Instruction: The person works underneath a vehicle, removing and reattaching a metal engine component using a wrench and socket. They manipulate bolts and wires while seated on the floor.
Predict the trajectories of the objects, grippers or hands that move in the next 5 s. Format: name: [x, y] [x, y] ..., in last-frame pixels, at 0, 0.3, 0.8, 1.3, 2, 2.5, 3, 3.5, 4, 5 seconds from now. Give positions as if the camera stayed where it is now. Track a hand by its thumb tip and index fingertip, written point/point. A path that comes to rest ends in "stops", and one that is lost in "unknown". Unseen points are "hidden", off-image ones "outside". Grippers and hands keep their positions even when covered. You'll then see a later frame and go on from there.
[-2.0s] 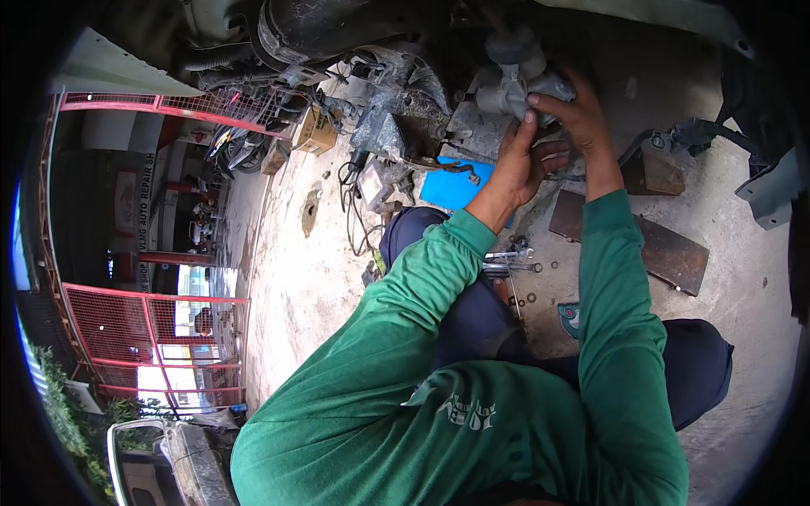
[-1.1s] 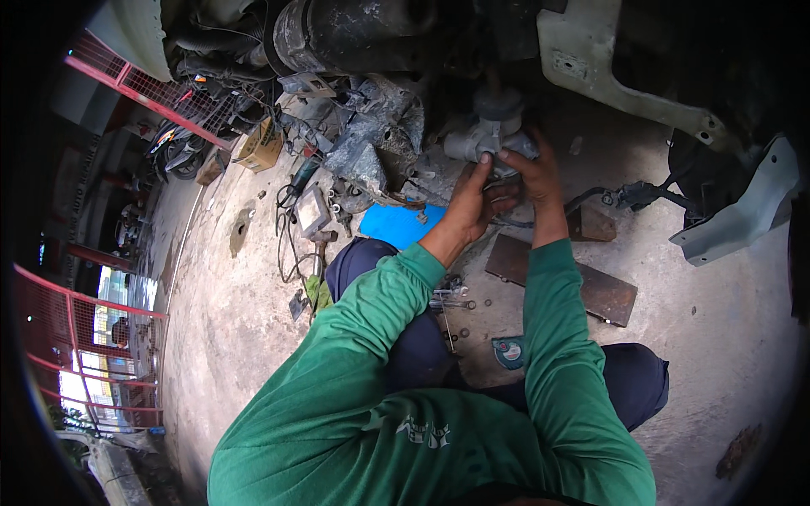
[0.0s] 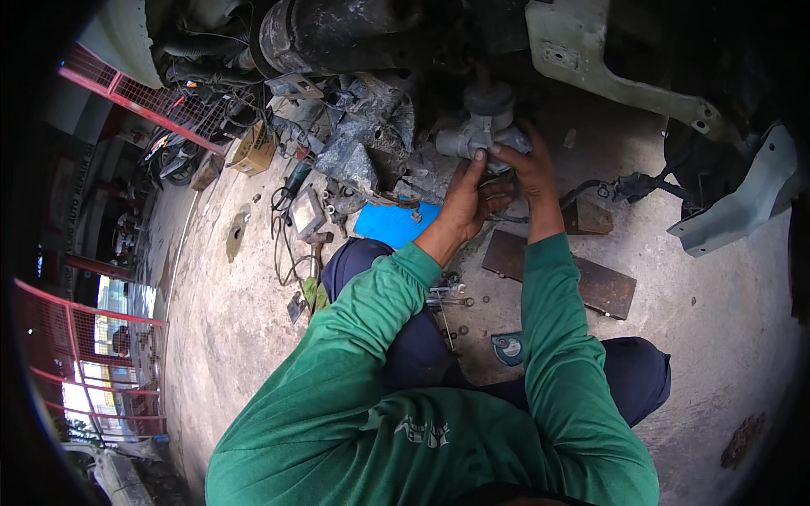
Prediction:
grey metal gearbox housing: [485, 133] [486, 129] [487, 128] [488, 128] [487, 128] [490, 128] [492, 128] [490, 129] [494, 131] [505, 133]
left hand: [475, 151]/[494, 154] [479, 148]/[493, 150] [480, 147]/[493, 149] [479, 147]/[493, 150] [478, 146]/[493, 151] [482, 148]/[492, 151] [483, 148]/[493, 153] [478, 145]/[497, 149] [500, 164]/[501, 185] [471, 126]/[502, 123]
right hand: [492, 147]/[504, 115] [493, 143]/[502, 113] [494, 143]/[503, 112] [494, 142]/[502, 112] [495, 143]/[504, 112] [496, 142]/[507, 111] [500, 144]/[509, 113] [502, 144]/[511, 113] [505, 142]/[512, 115] [509, 148]/[525, 120]

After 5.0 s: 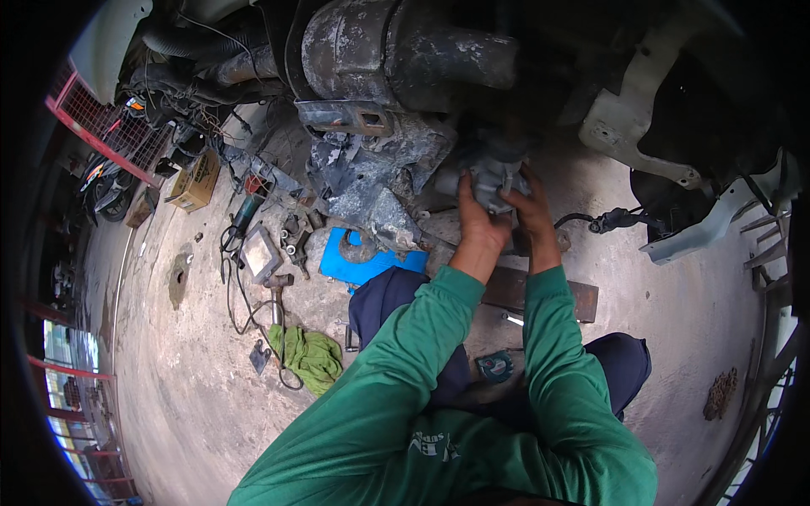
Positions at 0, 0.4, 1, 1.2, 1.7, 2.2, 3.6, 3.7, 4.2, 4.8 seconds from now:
right hand: [500, 190]/[506, 160] [530, 174]/[531, 155] [510, 79]/[511, 76] [490, 88]/[491, 106] [492, 93]/[488, 104] [504, 89]/[486, 116] [494, 95]/[479, 108] [496, 96]/[481, 104] [501, 96]/[491, 96] [502, 99]/[489, 95]

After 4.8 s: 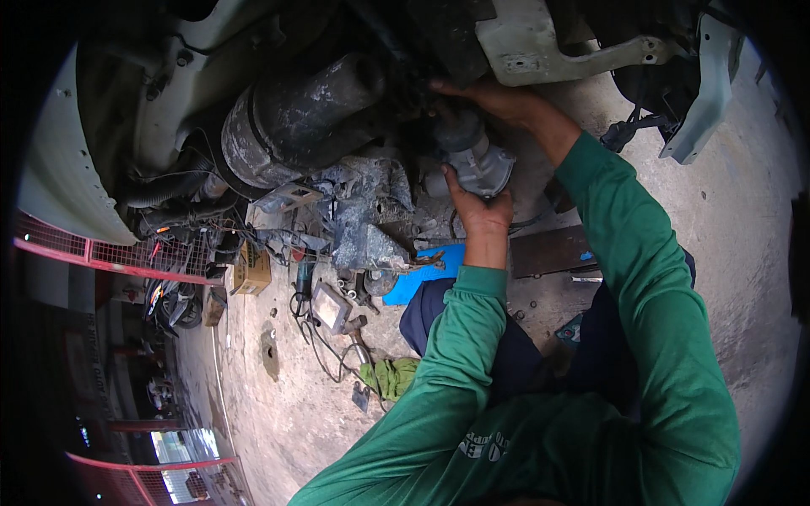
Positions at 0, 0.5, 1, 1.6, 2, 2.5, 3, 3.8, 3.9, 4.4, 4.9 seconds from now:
left hand: [441, 163]/[464, 147] [441, 163]/[464, 147] [440, 165]/[461, 147] [438, 163]/[460, 147] [437, 163]/[460, 147] [427, 164]/[452, 147] [422, 163]/[444, 144] [433, 160]/[463, 143] [432, 161]/[463, 144] [433, 164]/[467, 147] [433, 167]/[463, 153]
right hand: [429, 89]/[426, 89] [427, 91]/[431, 97] [424, 89]/[432, 102] [427, 86]/[427, 101] [424, 87]/[425, 76] [411, 97]/[409, 91] [407, 88]/[406, 70] [478, 191]/[488, 129] [477, 193]/[484, 130] [474, 190]/[475, 136] [472, 192]/[477, 137]

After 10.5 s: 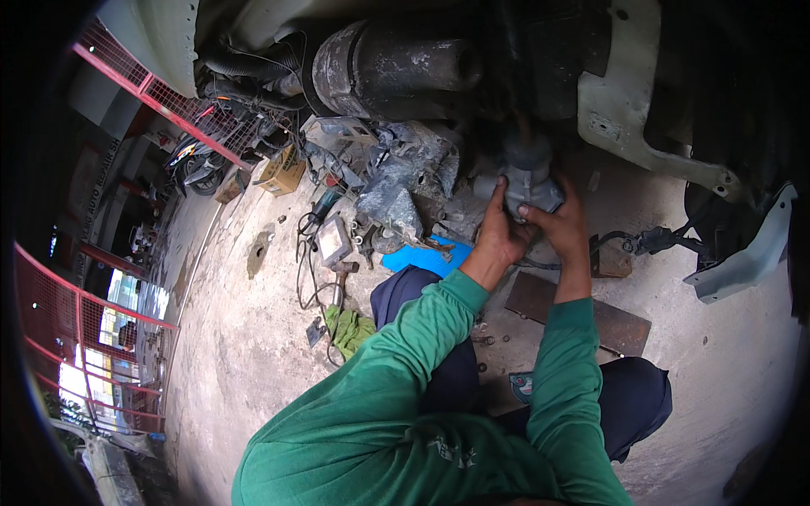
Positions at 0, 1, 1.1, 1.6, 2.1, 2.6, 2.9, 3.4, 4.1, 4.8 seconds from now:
right hand: [521, 210]/[540, 167] [523, 214]/[541, 171] [531, 207]/[548, 169] [530, 95]/[545, 67] [518, 99]/[529, 74] [526, 104]/[536, 74] [530, 101]/[548, 71] [525, 104]/[536, 79] [542, 205]/[561, 171] [502, 204]/[539, 167]

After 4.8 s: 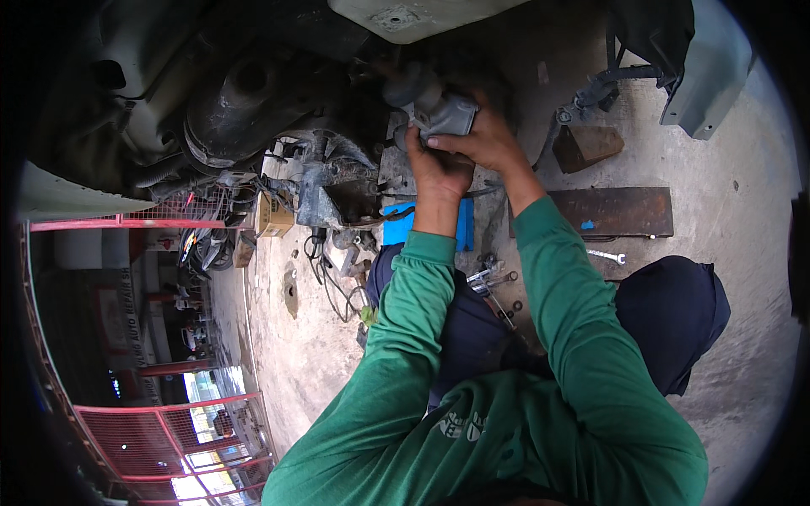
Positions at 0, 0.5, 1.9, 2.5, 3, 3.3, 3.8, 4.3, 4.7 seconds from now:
grey metal gearbox housing: [434, 110] [426, 108] [445, 110] [504, 74] [506, 61] [493, 60] [498, 48] [501, 70] [455, 107]
black socket: hidden hidden hidden [412, 302] [412, 302] [412, 302] [413, 301] [412, 300] [390, 260]
left hand: [410, 121]/[442, 106] [398, 125]/[440, 108] [444, 302]/[456, 298] [460, 319]/[463, 312] [455, 312]/[457, 305] [454, 314]/[455, 307] [441, 304]/[442, 297] [441, 296]/[440, 288] [401, 258]/[403, 250]
right hand: [432, 144]/[456, 88] [424, 145]/[453, 88] [450, 129]/[452, 100] [505, 96]/[512, 64] [509, 93]/[509, 66] [499, 93]/[494, 71] [498, 84]/[495, 65] [507, 101]/[508, 70] [456, 128]/[465, 89]

